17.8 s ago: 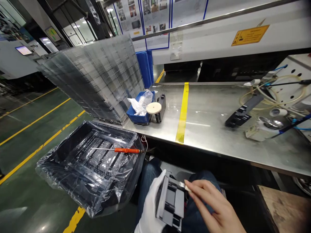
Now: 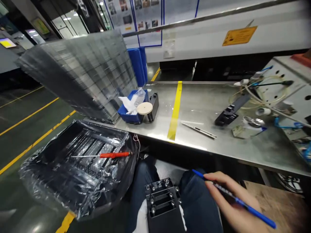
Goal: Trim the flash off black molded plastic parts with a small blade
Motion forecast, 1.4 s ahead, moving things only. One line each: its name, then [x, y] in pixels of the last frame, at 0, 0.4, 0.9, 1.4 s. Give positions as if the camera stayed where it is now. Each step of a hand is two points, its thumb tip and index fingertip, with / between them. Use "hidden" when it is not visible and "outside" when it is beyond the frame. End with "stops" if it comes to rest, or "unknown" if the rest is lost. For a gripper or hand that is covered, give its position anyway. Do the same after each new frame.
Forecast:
black molded plastic part: [164, 207] [163, 218] [163, 221] [162, 224]
blue pen-shaped deburring tool: [232, 197] [190, 216] [182, 222] [174, 228]
left hand: [147, 202]/[160, 200] [134, 223]/[146, 212] unknown
right hand: [208, 182]/[206, 181] [173, 202]/[167, 199] [171, 213]/[164, 211] [161, 218]/[155, 218]

